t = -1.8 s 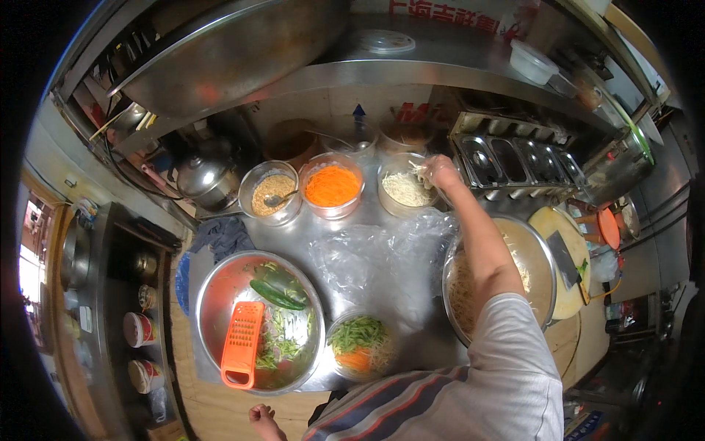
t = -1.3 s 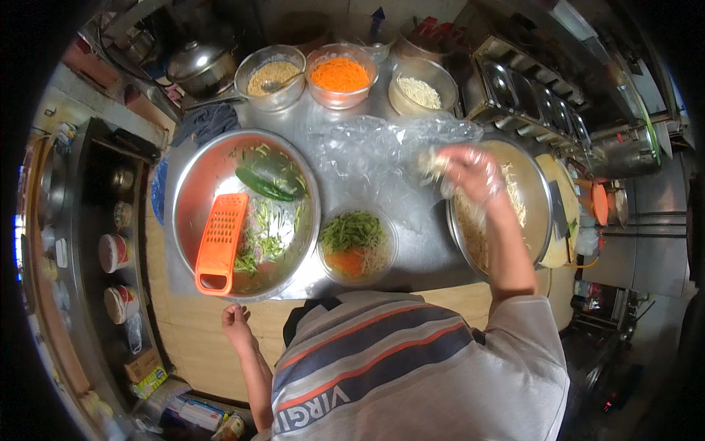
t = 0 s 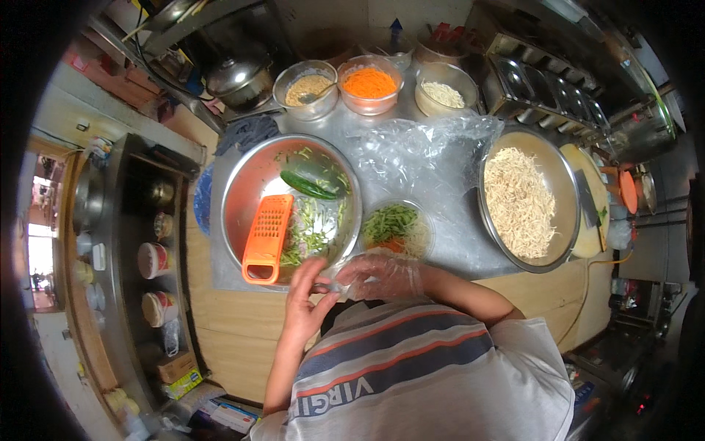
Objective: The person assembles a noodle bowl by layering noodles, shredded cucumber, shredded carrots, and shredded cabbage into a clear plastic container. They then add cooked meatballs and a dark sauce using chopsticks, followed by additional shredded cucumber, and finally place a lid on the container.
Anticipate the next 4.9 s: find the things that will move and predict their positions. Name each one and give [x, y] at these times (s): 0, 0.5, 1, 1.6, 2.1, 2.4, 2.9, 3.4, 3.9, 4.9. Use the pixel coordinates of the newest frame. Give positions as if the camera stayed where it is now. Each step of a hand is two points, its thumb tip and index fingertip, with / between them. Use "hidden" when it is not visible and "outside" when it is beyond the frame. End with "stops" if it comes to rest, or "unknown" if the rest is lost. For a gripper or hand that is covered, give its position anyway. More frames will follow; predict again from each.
left hand: [334, 290]/[323, 265] [256, 221]/[259, 224] [303, 226]/[291, 215] unknown
right hand: [355, 292]/[340, 279] [415, 238]/[408, 233] [417, 248]/[413, 248] unknown

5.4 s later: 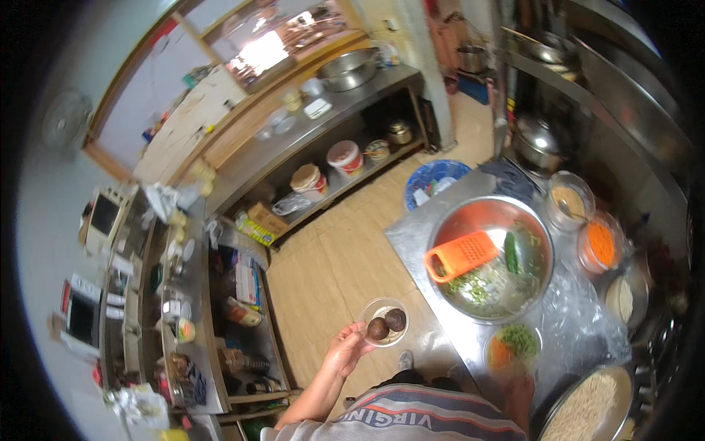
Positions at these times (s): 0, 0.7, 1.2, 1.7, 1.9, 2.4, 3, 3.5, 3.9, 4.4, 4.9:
clear bowl of noodles and shredded vegetables: [514, 348] [344, 304] [242, 261] [199, 261] [194, 269] [186, 275] stops
handful of white shredded vegetable: [452, 345] [361, 307] [250, 256] [203, 255] [197, 263] [187, 269] stops
small clear plastic cup: [383, 323] [274, 313] [223, 312] [208, 304] [201, 299] [190, 299] [194, 286] stops
brown meatball: [395, 320] [275, 307] [223, 307] [208, 301] [201, 295] [190, 298] [194, 289] stops
brown meatball: [378, 329] [270, 319] [223, 316] [209, 307] [201, 301] [190, 301] [195, 289] stops
left hand: [362, 331]/[366, 324] [262, 326]/[266, 322] [218, 323]/[221, 322] [205, 313]/[208, 313] [199, 305]/[201, 305] [189, 302]/[192, 304] [192, 287]/[197, 292] stops
right hand: [517, 376]/[518, 369] [389, 316]/[389, 313] [270, 260]/[267, 260] [213, 258]/[213, 259] [207, 264]/[207, 266] [190, 249]/[185, 251] [176, 253]/[175, 255] [178, 250]/[180, 252] [176, 243]/[177, 247] [177, 250]/[178, 253] [174, 259]/[175, 262]

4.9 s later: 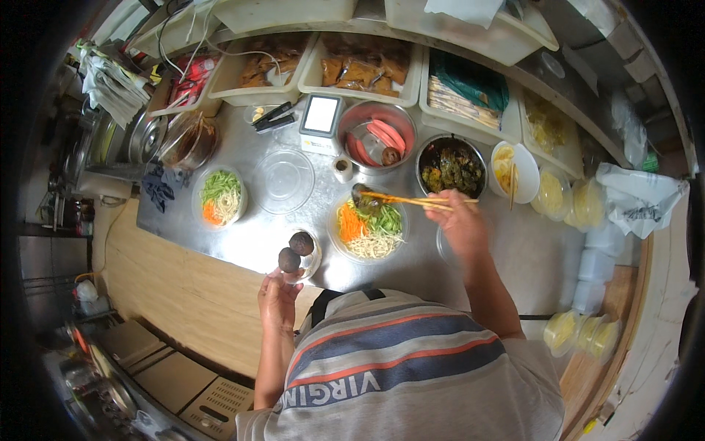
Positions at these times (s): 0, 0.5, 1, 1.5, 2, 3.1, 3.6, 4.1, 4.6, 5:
small clear plastic cup: [300, 255] [302, 257] [299, 255] [301, 254] [315, 245] [324, 247] [307, 254] [306, 254] [315, 246] [322, 245]
brown meatball: [301, 244] [305, 246] [302, 243] [307, 243] [326, 236] [354, 212] [356, 213] [348, 213] stops
brown meatball: [289, 260] [291, 263] [289, 261] [292, 260] [305, 249] [328, 238] [310, 243] [309, 243] [320, 236] [328, 233]
pair of wooden chopsticks: [416, 200] [411, 224] [404, 225] [406, 238] [385, 243] [404, 220] [390, 231] [376, 251] [377, 242] [380, 245]
sauced green pepper piece: [366, 202] [367, 208] [361, 209] [357, 221] [356, 230] [356, 230] [356, 230] [356, 230] [356, 230] hidden
left hand: [276, 274]/[282, 265] [277, 276]/[284, 268] [276, 275]/[283, 266] [279, 274]/[285, 265] [296, 260]/[295, 254] [304, 260]/[301, 256] [285, 269]/[283, 264] [284, 270]/[282, 264] [293, 262]/[292, 254] [299, 259]/[299, 254]
right hand: [454, 193]/[442, 195] [445, 217]/[432, 217] [435, 218]/[424, 219] [426, 242]/[418, 238] [406, 247]/[396, 243] [439, 211]/[427, 211] [404, 246]/[398, 235] [392, 280]/[384, 271] [404, 245]/[394, 241] [395, 248]/[384, 242]

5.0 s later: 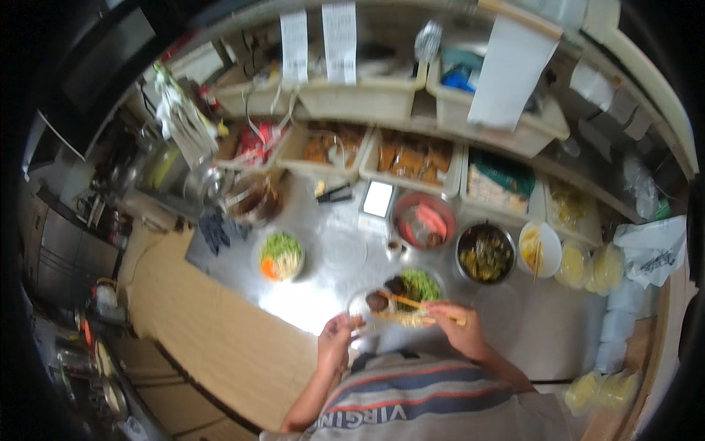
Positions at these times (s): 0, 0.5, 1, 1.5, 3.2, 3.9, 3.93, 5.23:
small clear plastic cup: [370, 310] [364, 303] [348, 295] [340, 288] [336, 283] [331, 281] [332, 285] [348, 306]
brown meatball: [377, 301] [370, 296] [354, 288] [348, 282] [343, 278] [340, 277] [342, 281] [355, 302]
pair of wooden chopsticks: [423, 312] [408, 309] [385, 300] [373, 294] [360, 288] [364, 294] [366, 297] [493, 258]
left hand: [349, 319]/[348, 316] [348, 317]/[344, 312] [327, 307]/[330, 302] [318, 294]/[322, 290] [314, 285]/[316, 282] [309, 285]/[311, 284] [309, 287]/[312, 285] [325, 315]/[324, 308]
right hand: [435, 315]/[426, 310] [425, 310]/[417, 305] [397, 303]/[391, 298] [380, 298]/[375, 291] [368, 291]/[364, 285] [373, 302]/[371, 292] [376, 304]/[374, 295] [513, 260]/[511, 258]

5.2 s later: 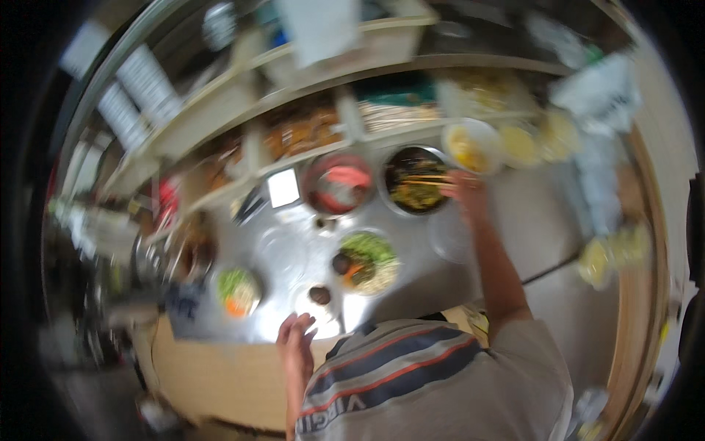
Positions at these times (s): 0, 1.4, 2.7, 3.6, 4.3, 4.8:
small clear plastic cup: [315, 302] [320, 314] [253, 351] [255, 338] [256, 329] [236, 321]
brown meatball: [319, 294] [323, 304] [254, 341] [255, 328] [255, 320] [241, 314]
pair of wooden chopsticks: [435, 181] [390, 177] [245, 256] [269, 309] [265, 303] [248, 310]
sauced green pepper piece: hidden [359, 186] [236, 288] [228, 290] stops
left hand: [299, 323]/[297, 315] [298, 334]/[297, 327] [243, 368]/[245, 363] [241, 350]/[243, 348] [237, 341]/[240, 340] [218, 317]/[220, 323]
right hand: [456, 174]/[455, 172] [425, 176]/[419, 179] [234, 247]/[239, 244] [268, 297]/[267, 299] [268, 293]/[264, 295] [254, 311]/[249, 310]

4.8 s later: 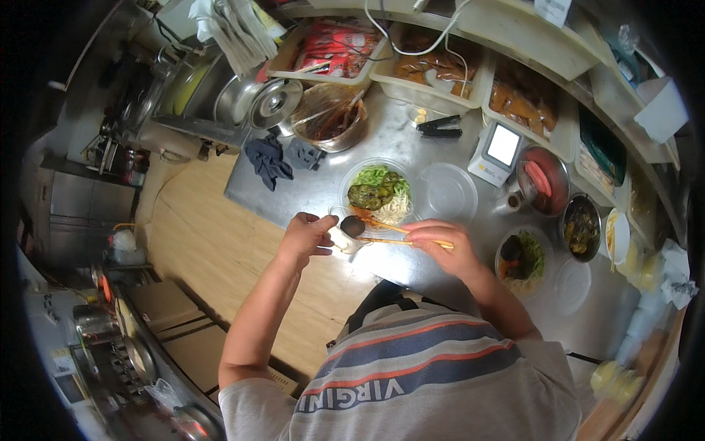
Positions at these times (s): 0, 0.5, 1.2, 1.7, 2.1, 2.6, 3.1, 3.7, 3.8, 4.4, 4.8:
small clear plastic cup: [346, 232] [345, 225] [334, 218] [393, 177] [351, 108] [372, 117] [396, 129] stops
brown meatball: [352, 226] [361, 212] hidden hidden [363, 219] stops
pair of wooden chopsticks: [404, 236] [415, 222] [425, 221] [547, 252] [585, 295] [600, 253] [581, 242] stops
round clear plastic lid: [573, 286] [573, 286] [573, 286] [573, 286] [573, 286] [573, 286] [572, 290] [568, 289] [569, 297] [525, 270] [514, 260]
left hand: [335, 217]/[322, 221] [335, 219]/[326, 226] [311, 232]/[312, 223] [379, 172]/[383, 174] [358, 112]/[359, 116] [414, 132]/[411, 129] [434, 260]/[431, 258] [427, 274]/[427, 275] [426, 274]/[426, 274] [425, 250]/[427, 247] [501, 236]/[498, 225]
right hand: [416, 242]/[411, 238] [430, 217]/[420, 213] [441, 224]/[433, 217] [568, 276]/[558, 261] [592, 317]/[592, 305] [593, 263]/[595, 257] [573, 281]/[591, 262] [565, 315]/[566, 311] [575, 322]/[577, 317] [558, 278]/[559, 274] [546, 264]/[549, 264]

